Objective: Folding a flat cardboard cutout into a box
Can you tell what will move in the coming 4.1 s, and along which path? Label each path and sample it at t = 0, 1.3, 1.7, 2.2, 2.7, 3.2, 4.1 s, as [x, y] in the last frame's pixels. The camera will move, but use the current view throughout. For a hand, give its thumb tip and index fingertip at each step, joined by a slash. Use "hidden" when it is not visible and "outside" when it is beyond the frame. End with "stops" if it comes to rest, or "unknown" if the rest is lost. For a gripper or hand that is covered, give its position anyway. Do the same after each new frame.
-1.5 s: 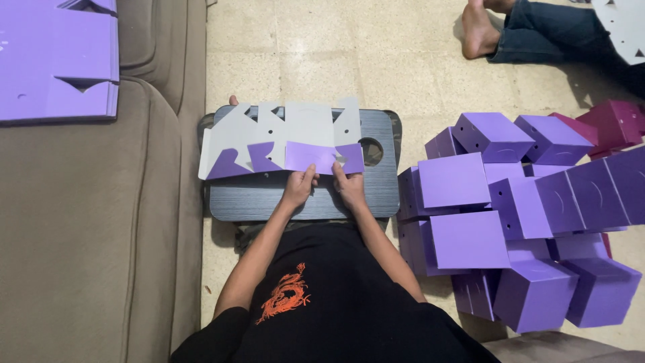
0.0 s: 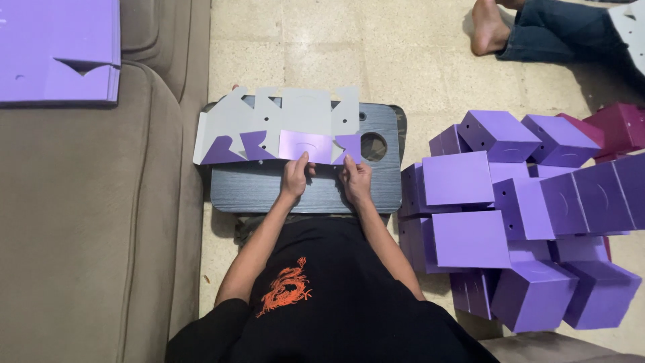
purple cardboard box cutout: [282, 127] [332, 135] [336, 126] [337, 120] [340, 125] [350, 138] [341, 134]
left hand: [305, 153]/[316, 169] [280, 138]/[299, 144] [259, 150]/[295, 144] [309, 155]/[311, 161] [300, 149]/[298, 159] [293, 144]/[301, 159] [280, 145]/[290, 157]
right hand: [349, 154]/[346, 172] [341, 178]/[338, 179] [301, 154]/[305, 159] [310, 146]/[310, 155] [310, 150]/[307, 163] [301, 148]/[302, 166] [293, 155]/[296, 163]

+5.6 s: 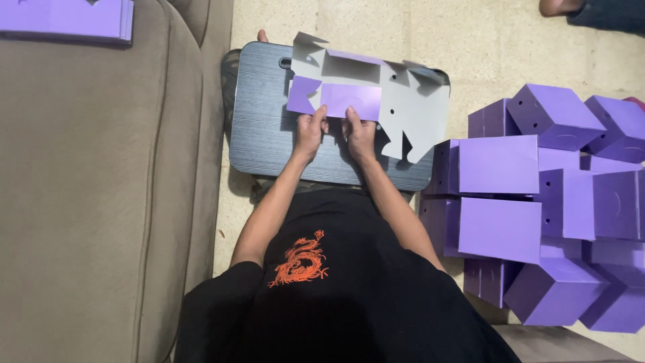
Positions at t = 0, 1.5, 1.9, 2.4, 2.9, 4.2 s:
purple cardboard box cutout: [368, 96] [340, 92] [342, 91] [341, 92] [342, 91] [332, 100]
left hand: [324, 104]/[325, 125] [308, 107]/[321, 125] [312, 109]/[325, 125] [313, 109]/[326, 124] [312, 109]/[326, 123] [295, 109]/[302, 126]
right hand: [350, 106]/[346, 122] [425, 132]/[438, 122] [448, 158]/[474, 123] [450, 154]/[475, 122] [451, 149]/[474, 120] [327, 115]/[319, 129]

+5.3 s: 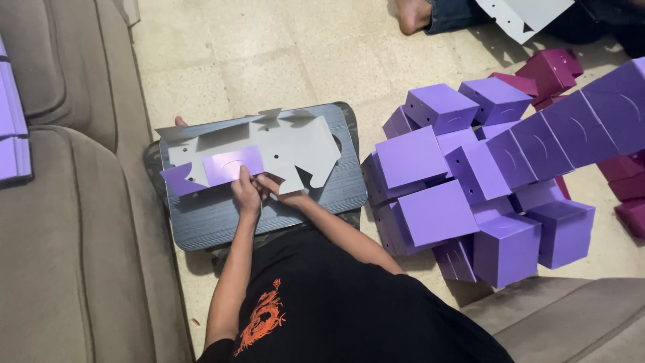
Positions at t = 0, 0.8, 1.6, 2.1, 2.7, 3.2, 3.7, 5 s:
left hand: [244, 166]/[259, 184] [263, 167]/[273, 187] [257, 166]/[266, 184] [259, 165]/[269, 183] [268, 167]/[274, 186] [264, 166]/[271, 185] [266, 168]/[272, 186] [265, 182]/[273, 191]
right hand: [253, 174]/[254, 188] [270, 165]/[271, 180] [277, 161]/[272, 174] [281, 175]/[278, 172] [292, 164]/[292, 176] [303, 159]/[301, 178] [320, 160]/[315, 177] [350, 165]/[348, 175]

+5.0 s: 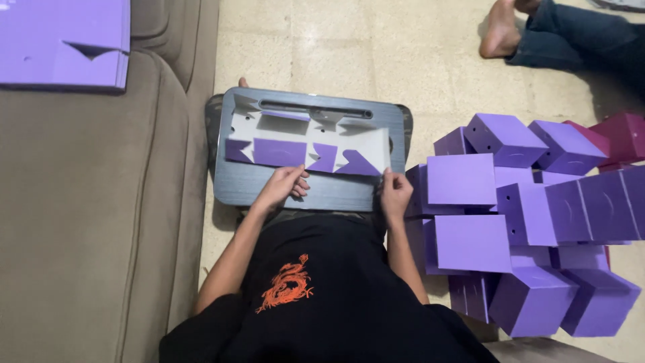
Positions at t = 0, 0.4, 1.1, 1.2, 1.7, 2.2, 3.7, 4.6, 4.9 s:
purple cardboard box cutout: [307, 139] [315, 140] [361, 97] [358, 89] [342, 144] [346, 147] [350, 144] [321, 151] [300, 149]
left hand: [303, 165]/[307, 176] [286, 149]/[286, 133] [338, 112]/[339, 97] [344, 117]/[342, 101] [343, 155]/[329, 124] [347, 160]/[332, 140] [361, 173]/[344, 163] [295, 129]/[318, 130] [322, 145]/[318, 123]
right hand: [387, 170]/[383, 180] [402, 164]/[398, 160] [329, 223]/[330, 235] [329, 221]/[319, 226] [426, 179]/[408, 192] [422, 183]/[414, 199] [390, 179]/[376, 192] [371, 171]/[380, 148] [366, 168]/[370, 155]

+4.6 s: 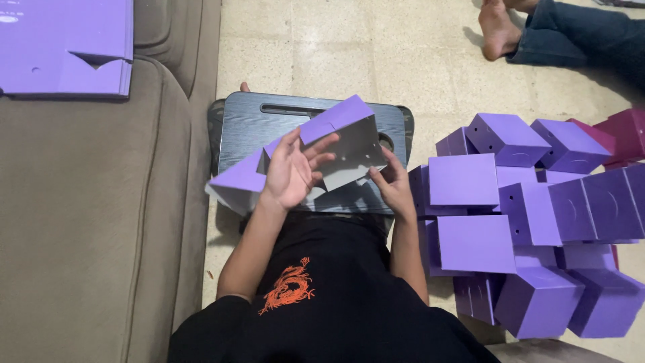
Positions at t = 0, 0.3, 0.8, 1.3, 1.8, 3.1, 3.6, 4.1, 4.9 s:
purple cardboard box cutout: [317, 151] [297, 150] [294, 151] [292, 158] [307, 170] [308, 146] [345, 136] [351, 143] [349, 152]
left hand: [291, 130]/[314, 130] [318, 145]/[315, 124] [331, 170]/[331, 167] [329, 159]/[330, 158] [336, 159]/[342, 151] [374, 204]/[371, 194] [374, 218]/[360, 193] [322, 168]/[345, 173] [312, 159]/[329, 162]
right hand: [369, 170]/[377, 146] [363, 167]/[368, 154] [360, 173]/[357, 158] [363, 174]/[366, 154] [372, 157]/[386, 142] [378, 149]/[373, 145] [379, 161]/[384, 147] [334, 172]/[356, 158] [368, 192]/[361, 191]

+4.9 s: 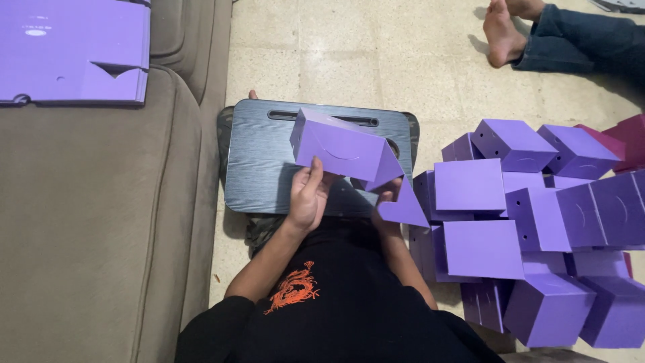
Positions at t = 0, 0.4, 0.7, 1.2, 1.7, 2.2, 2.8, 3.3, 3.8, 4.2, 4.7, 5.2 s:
purple cardboard box cutout: [353, 153] [368, 167] [362, 158] [362, 167] [359, 163] [353, 158] [365, 160] [363, 155] [354, 120] [360, 116] [365, 117] [369, 107]
left hand: [316, 160]/[333, 162] [312, 165]/[323, 170] [332, 171]/[340, 167] [337, 180]/[339, 171] [352, 177]/[352, 191] [352, 175]/[349, 200] [326, 211]/[293, 147] [339, 189]/[307, 151] [316, 159]/[286, 143] [315, 156]/[290, 145] [308, 148]/[299, 144] [314, 149]/[306, 151]
right hand: [372, 193]/[365, 192] [420, 189]/[419, 194] [384, 190]/[383, 195] [384, 183]/[383, 196] [382, 184]/[374, 193] [365, 182]/[378, 163] [403, 173]/[377, 164] [402, 161]/[379, 156] [340, 186]/[336, 176] [349, 171]/[349, 152] [372, 176]/[365, 174] [364, 167]/[365, 158]

